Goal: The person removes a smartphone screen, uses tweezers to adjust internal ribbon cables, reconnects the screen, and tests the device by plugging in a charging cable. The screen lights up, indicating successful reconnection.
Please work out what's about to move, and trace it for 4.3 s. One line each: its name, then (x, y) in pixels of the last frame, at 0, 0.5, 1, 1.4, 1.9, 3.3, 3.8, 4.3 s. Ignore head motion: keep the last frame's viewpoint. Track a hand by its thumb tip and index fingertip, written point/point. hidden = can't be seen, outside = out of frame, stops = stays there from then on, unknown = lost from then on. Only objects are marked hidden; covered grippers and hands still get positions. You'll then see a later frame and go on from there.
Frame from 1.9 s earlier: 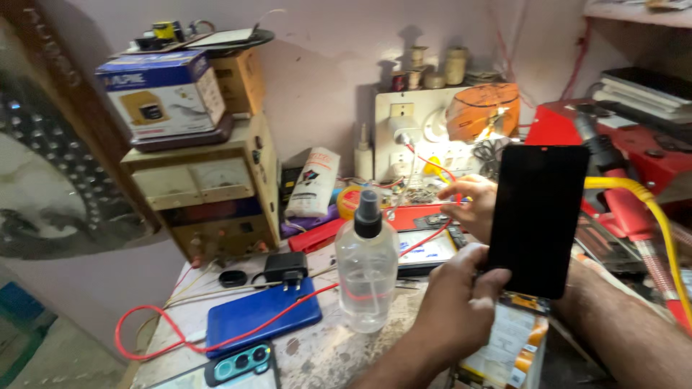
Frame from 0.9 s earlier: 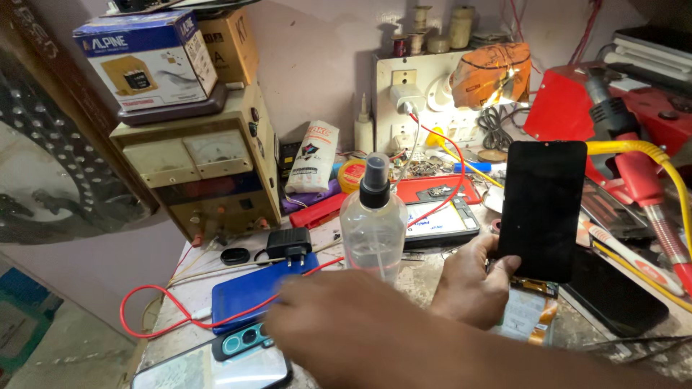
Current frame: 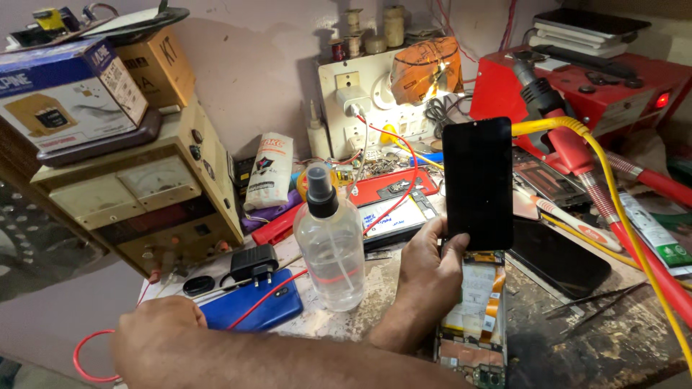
black smartphone screen panel: (478, 185) (467, 158) (470, 163) (431, 156) (431, 155) (458, 170) (461, 173) (453, 172)
red charging cable: (254, 306) (253, 307) (258, 296) (85, 336) hidden (283, 357) (272, 341) (313, 270)
clear spray bottle: (330, 244) (330, 244) (330, 244) (330, 244) (330, 244) (332, 242) (138, 259) (49, 304)
left hand: (466, 236)/(468, 230) (455, 212)/(454, 205) (457, 217)/(456, 208) (432, 207)/(430, 201) (432, 205)/(430, 198) (457, 222)/(452, 216) stops
right hand: (173, 361)/(167, 354) (176, 368)/(172, 356) (142, 348)/(148, 343) (136, 279)/(154, 270) unknown

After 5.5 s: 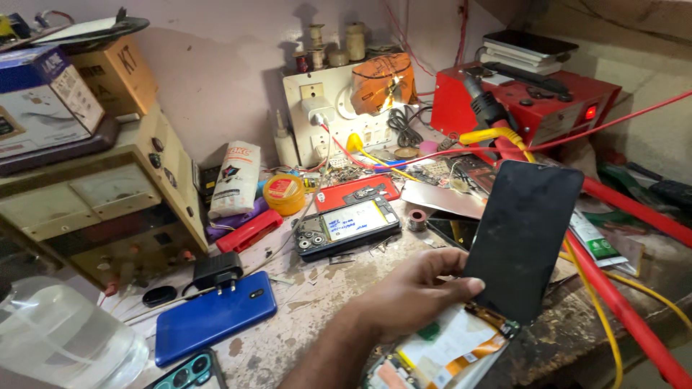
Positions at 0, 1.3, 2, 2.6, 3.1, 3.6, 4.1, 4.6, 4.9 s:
black smartphone screen panel: (522, 240) (476, 253) (378, 284) (361, 304) (371, 322) (376, 337) (366, 344) (351, 352) (352, 351)
opened phone body with exposed battery: (441, 354) (385, 354) (378, 326) (394, 325) (422, 318) (323, 334) (439, 334) (435, 340) (437, 340)
red charging cable: (530, 149) (403, 228) (446, 258) (437, 254) (434, 254) (431, 254) (432, 252) stops
left hand: (482, 286)/(485, 285) (441, 357)/(404, 254) (437, 350)/(403, 271) (431, 361)/(394, 286) (431, 370)/(397, 295) (438, 375)/(425, 313) outside/(418, 323) (432, 388)/(396, 309) outside/(415, 332)
right hand: outside (466, 274)/(493, 294) (442, 345)/(439, 298) (454, 322)/(449, 304) (460, 333)/(447, 316) (471, 329)/(457, 315) (460, 331)/(448, 317) (446, 336)/(452, 326) (451, 339)/(449, 331)

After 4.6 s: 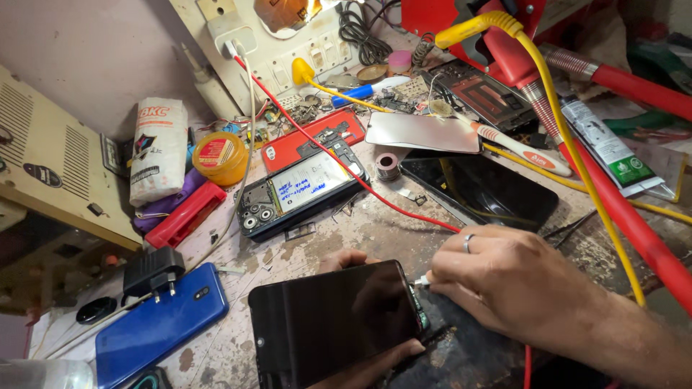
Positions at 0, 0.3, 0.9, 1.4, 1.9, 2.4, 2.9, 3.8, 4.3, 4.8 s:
black smartphone screen panel: (335, 324) (336, 324) (335, 324) (338, 323) (359, 296) (436, 224) (489, 173) (445, 189) (403, 158) (389, 170)
opened phone body with exposed battery: (421, 313) (423, 314) (422, 314) (424, 317) (401, 312) (374, 306) (381, 299) (375, 288) (378, 272) (391, 278)
red charging cable: (411, 214) (411, 215) (409, 214) (410, 213) (356, 225) stops
left hand: (425, 350)/(381, 269) (427, 355)/(404, 292) (426, 354)/(389, 279) (427, 350)/(371, 260) (423, 336)/(394, 251) (391, 368)/(335, 225) outside/(323, 306) (374, 360)/(320, 286) (321, 308)/(328, 254) (325, 300)/(350, 265)
right hand: (438, 293)/(444, 281) (443, 298)/(441, 288) (437, 294)/(427, 285) (434, 288)/(445, 273) (413, 362)/(357, 234) (449, 310)/(404, 214) (464, 278)/(428, 177) (443, 294)/(411, 202) (419, 260)/(393, 186) (402, 231)/(383, 184)

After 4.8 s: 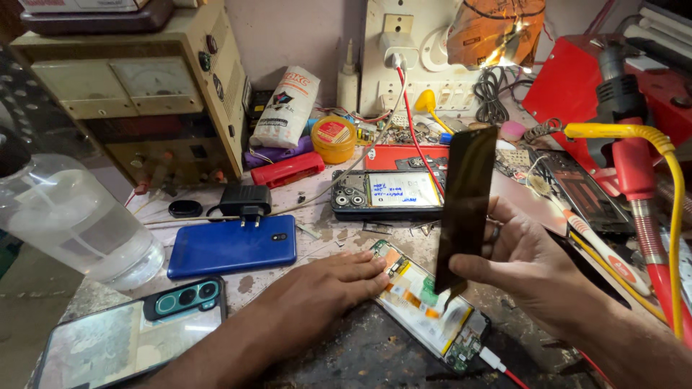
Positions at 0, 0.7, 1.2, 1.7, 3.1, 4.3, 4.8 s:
black smartphone screen panel: (466, 211) (447, 221) (472, 223) (530, 213) (482, 263) (448, 262) (455, 257)
opened phone body with exposed battery: (424, 305) (437, 312) (417, 283) (437, 290) (424, 300) stops
left hand: (353, 296)/(387, 276) (390, 298)/(401, 279) (386, 308)/(400, 281) (390, 310)/(409, 274) (408, 239)/(423, 224) (378, 234)/(397, 221) (377, 242)/(398, 227)
right hand: (456, 268)/(452, 221) (460, 244)/(437, 200) (497, 240)/(482, 188) (547, 219)/(538, 176) (525, 273)/(511, 253) (520, 287)/(502, 257) (523, 267)/(506, 246)

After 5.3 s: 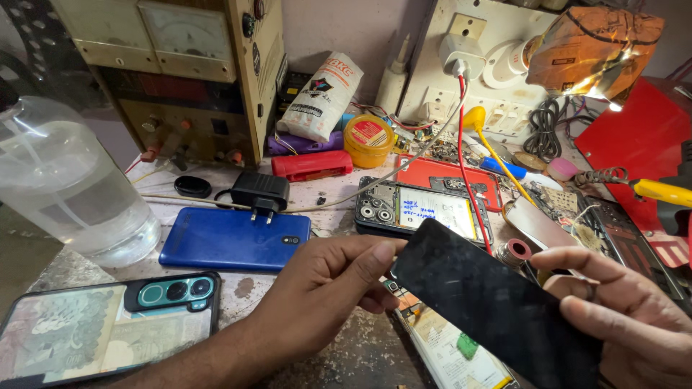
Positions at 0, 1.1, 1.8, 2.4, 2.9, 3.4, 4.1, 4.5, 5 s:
black smartphone screen panel: (497, 308) (518, 316) (517, 274) (546, 257) (518, 263) (498, 232) (510, 240) (515, 226) (484, 222)
opened phone body with exposed battery: (449, 344) (449, 344) (449, 344) (457, 341) (461, 348) (455, 341) (469, 344) stops
left hand: (387, 253)/(410, 259) (427, 354)/(421, 383) (437, 347)/(435, 369) (376, 315)/(400, 302) (377, 325)/(410, 296) (379, 330)/(402, 306) (410, 312)/(408, 284) (456, 267)/(452, 271) (436, 256)/(442, 261)
right hand: (566, 309)/(539, 265) (612, 247)/(572, 241) (590, 266)/(550, 223) (612, 262)/(562, 239) (580, 255)/(533, 237) (564, 216)/(533, 230) (570, 230)/(540, 240) (571, 222)/(544, 211) (550, 222)/(524, 217)

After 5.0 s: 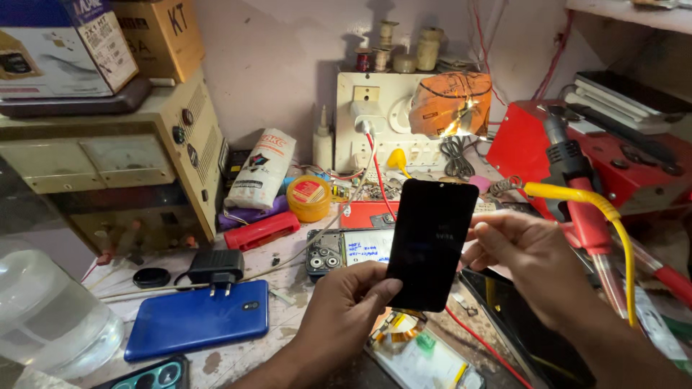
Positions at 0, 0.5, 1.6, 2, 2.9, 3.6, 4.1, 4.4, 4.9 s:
black smartphone screen panel: (430, 244) (439, 251) (400, 233) (399, 235) (398, 241) (397, 230) (400, 233) stops
teal phone in clear case: (143, 375) (143, 375) (169, 370) outside (553, 298) (523, 289) (552, 290) (534, 288) (600, 301)
left hand: (396, 285)/(404, 288) (405, 293)/(409, 290) (338, 270)/(354, 260) (381, 279)/(388, 275) (379, 285)/(389, 283) (380, 274)/(389, 271) (382, 276)/(391, 272) stops
right hand: (483, 231)/(464, 231) (489, 240)/(490, 241) outside/(190, 324) (573, 367)/(540, 307) (517, 351)/(581, 278) (498, 343)/(570, 276) (508, 340)/(583, 279) (509, 344)/(576, 282) (657, 323)/(557, 285)

